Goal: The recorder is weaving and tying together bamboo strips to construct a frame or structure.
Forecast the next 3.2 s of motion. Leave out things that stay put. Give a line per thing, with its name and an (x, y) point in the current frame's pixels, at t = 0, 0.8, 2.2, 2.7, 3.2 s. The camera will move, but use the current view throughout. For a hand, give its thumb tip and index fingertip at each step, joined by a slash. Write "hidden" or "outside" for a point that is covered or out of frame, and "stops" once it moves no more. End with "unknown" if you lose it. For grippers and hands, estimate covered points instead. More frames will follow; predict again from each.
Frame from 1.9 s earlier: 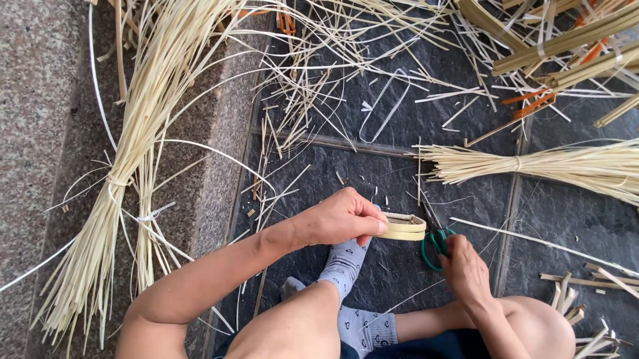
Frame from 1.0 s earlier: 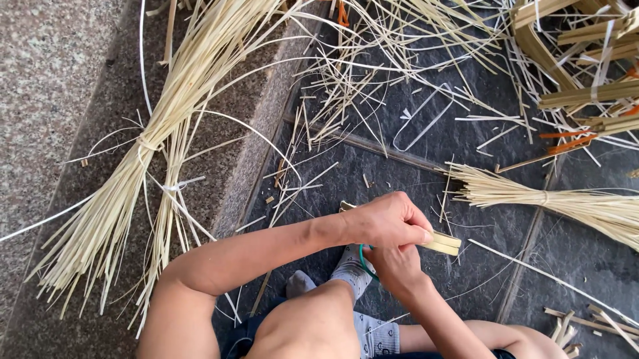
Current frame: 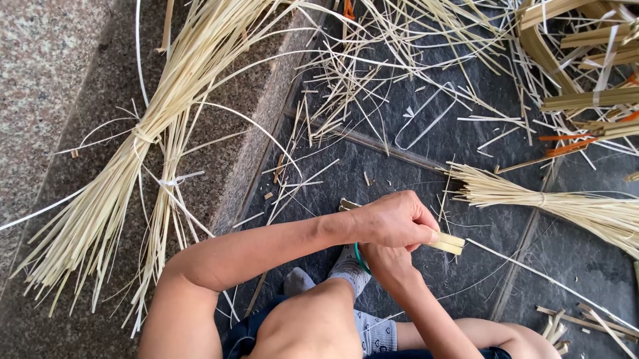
bent bamboo frame: (441, 241) (446, 244) (448, 244) (410, 233) (405, 225)
green-handled scissors: (360, 256) (364, 259) (458, 283) stops
left hand: (431, 239)/(432, 247) (434, 241)/(437, 249) (427, 237)/(429, 244) (385, 221)/(383, 221) (378, 210)/(377, 209)
right hand: (368, 241)/(363, 218) (370, 246)/(368, 224) (532, 254)/(526, 250) outside/(626, 230) outside

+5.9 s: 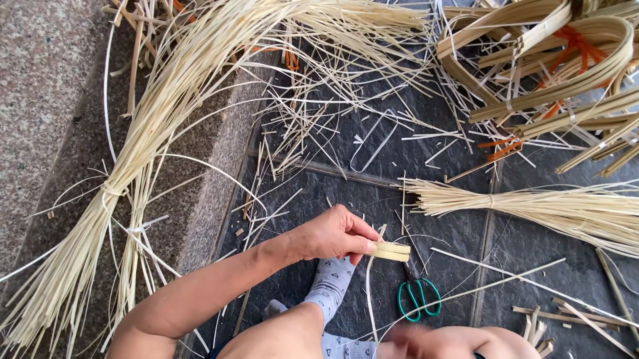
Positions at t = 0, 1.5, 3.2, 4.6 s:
thin bamboo binding strip: (370, 299) (361, 302) (469, 170) (388, 233)
left hand: (372, 248)/(380, 247) (377, 251)/(367, 259) (369, 249)/(369, 249) (366, 252)/(359, 263)

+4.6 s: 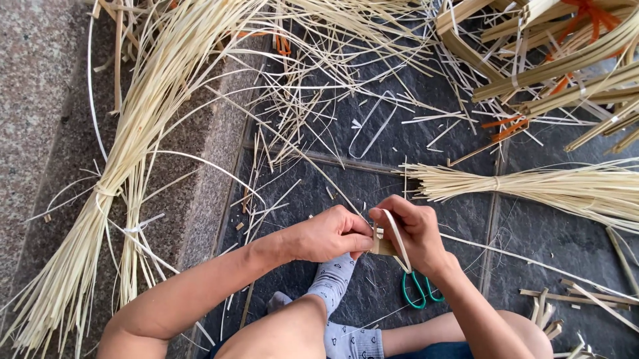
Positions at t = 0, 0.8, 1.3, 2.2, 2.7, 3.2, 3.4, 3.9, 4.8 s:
thin bamboo binding strip: (391, 225) (442, 230) (418, 226) (392, 236) (406, 257) (464, 176) (398, 156) (381, 222) (416, 193)
left hand: (369, 246)/(363, 257) (372, 239)/(367, 244) (379, 246)/(369, 256) (367, 258)/(372, 260) (372, 244)/(371, 247) (374, 244)/(371, 244) (375, 242)/(369, 245) (374, 246)/(373, 251) (369, 249)/(372, 248)
right hand: (378, 214)/(380, 217) (448, 237)/(439, 242) (426, 258)/(434, 231) (381, 223)/(383, 226) (399, 275)/(399, 232) unknown

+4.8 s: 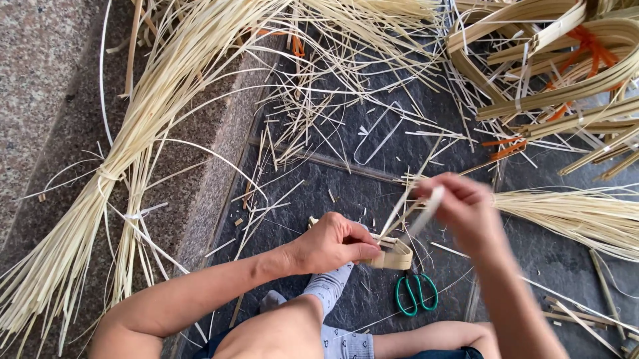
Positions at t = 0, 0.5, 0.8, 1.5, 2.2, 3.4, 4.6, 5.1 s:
bent bamboo frame: (387, 257) (385, 259) (374, 255) (378, 256) (382, 256) (380, 254) (383, 255) (361, 239)
thin bamboo binding strip: (424, 204) (463, 207) (379, 240) (372, 224) (452, 171) (425, 221) (349, 300) (368, 299)
left hand: (375, 254)/(377, 254) (377, 252)/(375, 252) (378, 250)/(369, 258) (365, 266)/(372, 258) (369, 248)/(368, 250) (379, 273)/(383, 244) (368, 252)/(362, 259) (366, 257)/(367, 262)
right hand: (427, 187)/(420, 185) (554, 173)/(543, 176) (362, 274)/(362, 269) (377, 230)/(381, 234) unknown

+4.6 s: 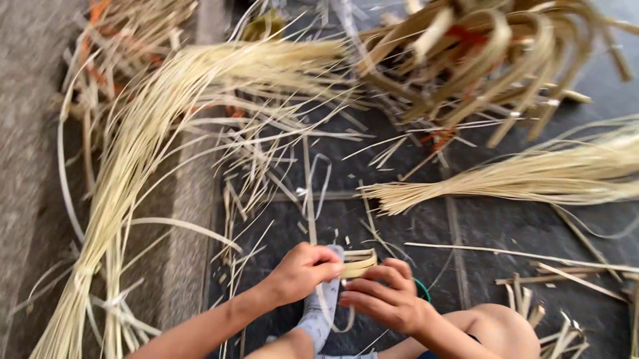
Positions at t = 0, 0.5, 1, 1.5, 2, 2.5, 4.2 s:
bent bamboo frame: (353, 265) (330, 257) (329, 268) (342, 275) (341, 277) (335, 271) (305, 291)
thin bamboo binding strip: (329, 317) (345, 311) (345, 295) (340, 257) (370, 155) (306, 308) hidden
left hand: (338, 267)/(336, 275) (337, 272)/(341, 276) (333, 279)/(321, 261) (328, 287)/(328, 266) (330, 291)/(333, 273) (333, 289)/(343, 269) (306, 304)/(325, 286)
right hand: (346, 304)/(344, 295) (339, 287)/(329, 275) (327, 260)/(321, 253) (326, 256)/(326, 266) (470, 95)/(468, 84) (330, 301)/(328, 298) (489, 197)/(483, 197)

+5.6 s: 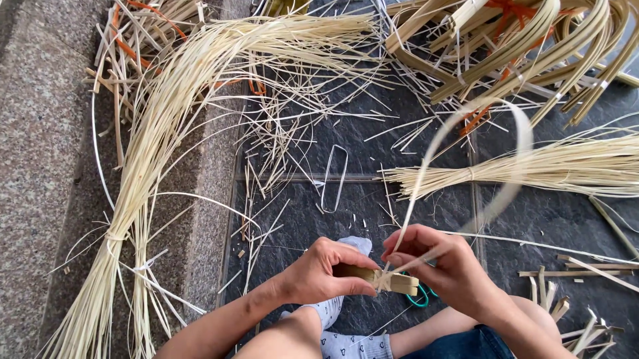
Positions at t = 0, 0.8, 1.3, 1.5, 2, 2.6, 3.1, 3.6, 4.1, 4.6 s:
bent bamboo frame: (374, 278) (366, 269) (350, 246) (350, 246) (353, 254) (354, 253) (356, 242) (369, 244) (346, 213) (365, 265)
green-handled scissors: (419, 294) (419, 294) (419, 294) (408, 275) (444, 279) (434, 305) (404, 313) (385, 300) (390, 294) (399, 280)
thin bamboo binding strip: (469, 108) (363, 189) (315, 166) (315, 168) (318, 169) (318, 172) (318, 168) (316, 178) (295, 158) (338, 186)
left hand: (371, 295)/(379, 274) (361, 289)/(372, 266) (344, 262)/(352, 242) (343, 261)/(351, 240) (348, 273)/(355, 252) (353, 272)/(359, 251) (361, 274)/(364, 252) (361, 275)/(367, 251) (337, 237)/(338, 215) (365, 286)/(371, 263)
right hand: (396, 258)/(388, 248) (410, 259)/(402, 253) (420, 279)/(430, 269) (418, 287)/(426, 269) (447, 302)/(457, 250) (462, 327)/(441, 294) (452, 304)/(400, 312) (416, 317)/(371, 307) (390, 306)/(374, 301) (435, 256)/(430, 239)

